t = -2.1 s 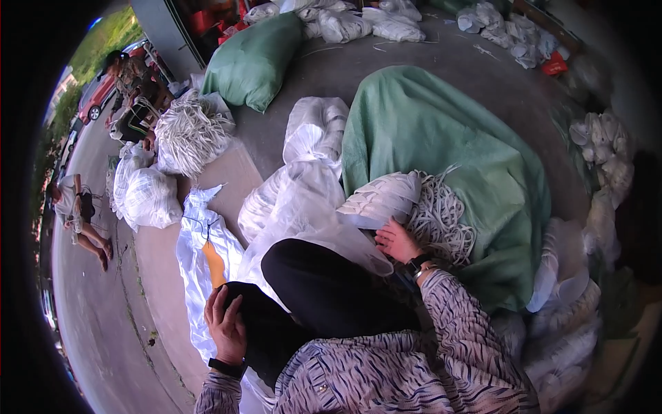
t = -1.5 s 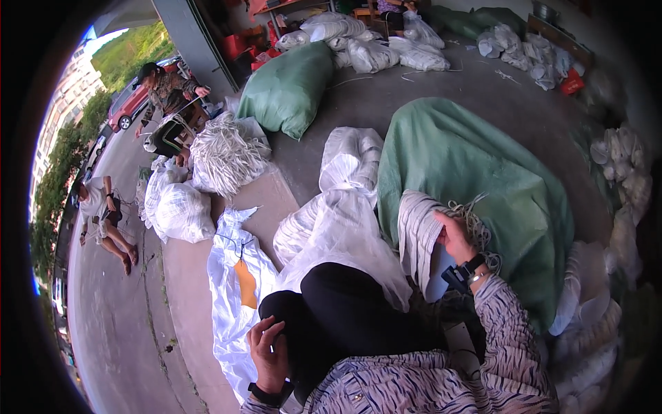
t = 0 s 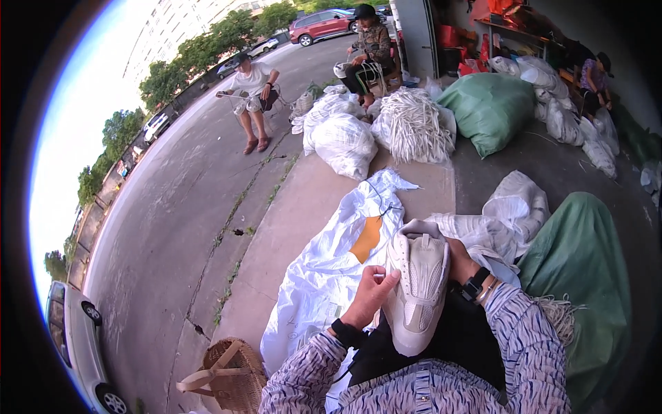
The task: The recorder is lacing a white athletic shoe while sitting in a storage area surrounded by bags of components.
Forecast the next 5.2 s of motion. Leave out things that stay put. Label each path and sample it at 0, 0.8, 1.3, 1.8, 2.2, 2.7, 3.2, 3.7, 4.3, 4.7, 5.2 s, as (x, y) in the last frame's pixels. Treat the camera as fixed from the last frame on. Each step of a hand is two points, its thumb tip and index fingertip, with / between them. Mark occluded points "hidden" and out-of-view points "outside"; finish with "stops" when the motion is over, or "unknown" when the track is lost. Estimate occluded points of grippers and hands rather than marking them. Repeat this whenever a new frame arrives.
white athletic shoe upper: (417, 288) (410, 305) (426, 310) (427, 303) stops
white flat shoelace: hidden hidden hidden hidden hidden hidden (632, 287) (599, 254) (397, 370) (441, 366) (420, 364)
small bunch of white shoelaces: hidden hidden hidden hidden hidden (528, 352) (618, 297) (587, 275) (442, 381) (548, 351) (477, 361)
left hand: (395, 272)/(386, 273) (411, 293)/(404, 252) (426, 313)/(434, 269) (426, 304)/(426, 260) (423, 305)/(429, 264) (420, 302)/(428, 261) (418, 298)/(426, 257) (486, 315)/(481, 223) (327, 383)/(339, 370) (249, 334)/(256, 332) (369, 350)/(374, 332)
right hand: (430, 238)/(421, 243) (439, 274)/(438, 261) (452, 295)/(452, 288) (482, 301)/(490, 280) (493, 380)/(494, 380) (513, 362)/(519, 359) unknown

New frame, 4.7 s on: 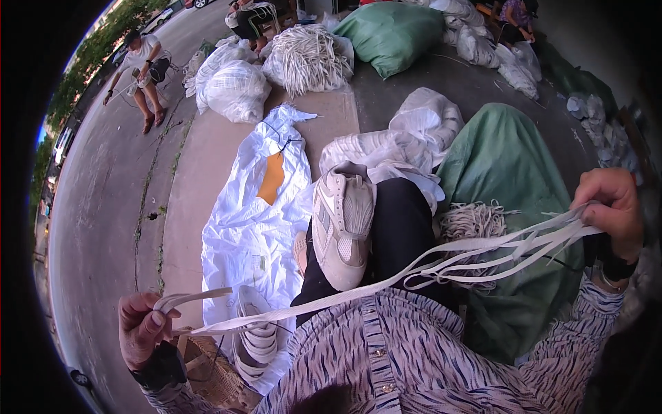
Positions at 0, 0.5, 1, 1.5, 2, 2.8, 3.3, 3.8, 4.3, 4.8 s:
white flat shoelace: (352, 295) (348, 298) (393, 258) (404, 229) (411, 241) (397, 281) (370, 225) (353, 223) (357, 237) (357, 235)
small bunch of white shoelaces: (496, 259) (416, 280) (413, 263) (384, 285) stops
left hand: (157, 313)/(166, 309) (291, 295)/(291, 274) (357, 281)/(370, 279) (353, 253)/(361, 263) (385, 257)/(386, 257) (365, 309)/(379, 300) (336, 238)/(331, 233) (349, 240)/(341, 229) (344, 232)/(331, 229) (345, 235)/(326, 227)
right hand: (585, 216)/(579, 209) (441, 285)/(430, 278) (416, 246)/(409, 245) (441, 216)/(449, 218) (405, 206)/(393, 198) (396, 245)/(393, 246) (381, 226)/(373, 225) (364, 212)/(362, 213) (370, 235)/(372, 234) (367, 232)/(369, 232)

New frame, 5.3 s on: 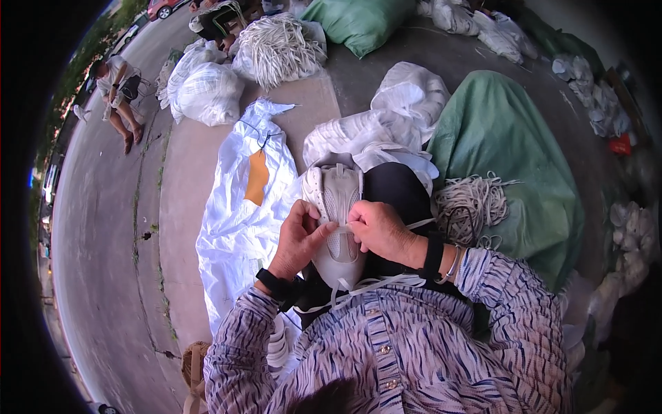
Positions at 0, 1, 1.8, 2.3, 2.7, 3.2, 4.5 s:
white flat shoelace: (344, 227) (382, 226) (382, 226) (355, 231) (350, 231) (353, 226) (353, 232)
left hand: (333, 223)/(316, 216) (331, 209)/(324, 178) (329, 208)/(318, 175) (336, 242)/(342, 232) (340, 235)/(341, 231) (343, 231)/(340, 227) (341, 248)/(343, 252)
right hand: (351, 221)/(354, 224) (342, 190)/(345, 180) (333, 182)/(338, 171) (365, 223)/(371, 214) (358, 232)/(364, 223) (359, 229)/(364, 220) (367, 233)/(374, 225)

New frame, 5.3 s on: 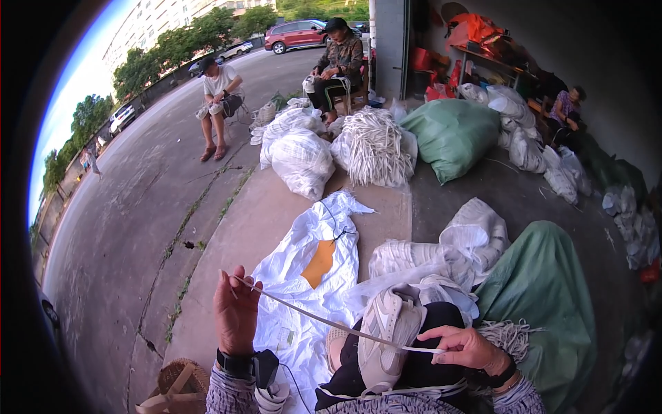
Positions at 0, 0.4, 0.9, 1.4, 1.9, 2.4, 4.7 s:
white flat shoelace: (357, 333) (402, 345) stops
left hand: (219, 273)/(234, 286) (166, 260)/(172, 257) (99, 287)/(107, 284) (88, 311)/(95, 314) (96, 328)/(100, 333) (96, 328)/(102, 326) (100, 339)/(109, 337)
right hand: (439, 360)/(436, 360) (577, 298)/(567, 287) (623, 333)/(620, 326) (628, 358)/(628, 350) (620, 372)/(620, 367) (613, 360)/(612, 357) (594, 383)/(599, 384)

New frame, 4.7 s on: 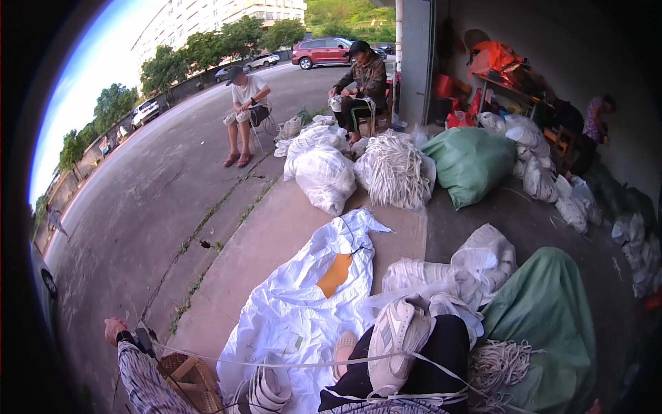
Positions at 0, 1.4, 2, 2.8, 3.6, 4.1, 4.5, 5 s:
white flat shoelace: (408, 353) (407, 352) (406, 349) (413, 363) (409, 363) (409, 370) stops
left hand: (104, 318)/(114, 318) (96, 324)/(106, 325) (216, 279)/(223, 277) (409, 349)/(409, 344) (409, 349)/(405, 351) (413, 351)/(406, 349) (413, 355)/(408, 353) (411, 358)/(408, 354)
right hand: (591, 404)/(597, 404) (595, 398)/(594, 409) (562, 337)/(560, 337) (422, 362)/(420, 363) (414, 359)/(412, 363) (413, 361)/(411, 367) (414, 358)/(417, 361) (411, 359)/(417, 357)

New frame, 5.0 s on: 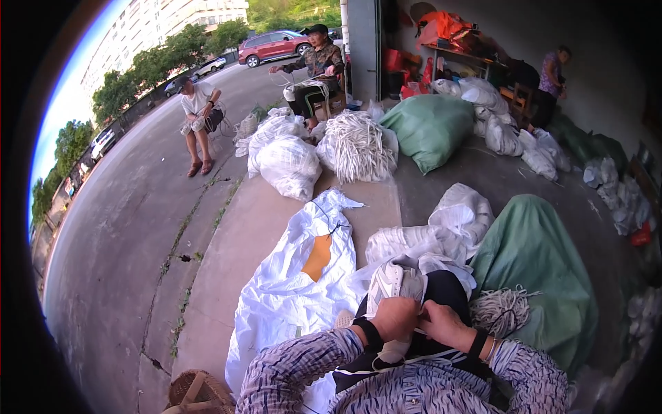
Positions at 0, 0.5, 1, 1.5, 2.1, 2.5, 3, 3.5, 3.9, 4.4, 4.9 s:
white athletic shoe upper: (394, 305) (396, 312) (382, 316) (374, 310) (373, 311) (372, 310) (371, 312) (381, 315) (383, 310) (379, 310) (376, 312)
white flat shoelace: (417, 329) (419, 321) (416, 326) (410, 326) (408, 325) (407, 323) (402, 321) (415, 327) (414, 321) stops
left hand: (414, 319)/(410, 317) (411, 281)/(413, 284) (416, 310)/(410, 306) (407, 313)/(399, 306) (403, 318)/(393, 310) (406, 309)/(400, 305) (403, 309)/(395, 305) (411, 316)/(406, 310) (413, 294)/(408, 293) (413, 305)/(409, 300) (411, 307)/(410, 304)
right hand: (415, 320)/(420, 317) (423, 319)/(418, 306) (419, 327)/(414, 315) (415, 323)/(415, 317) (410, 316)/(416, 313) (413, 317)/(417, 314) (413, 324)/(415, 315) (418, 319)/(421, 316) (410, 306)/(417, 305) (417, 283)/(420, 283) (410, 273)/(415, 284)

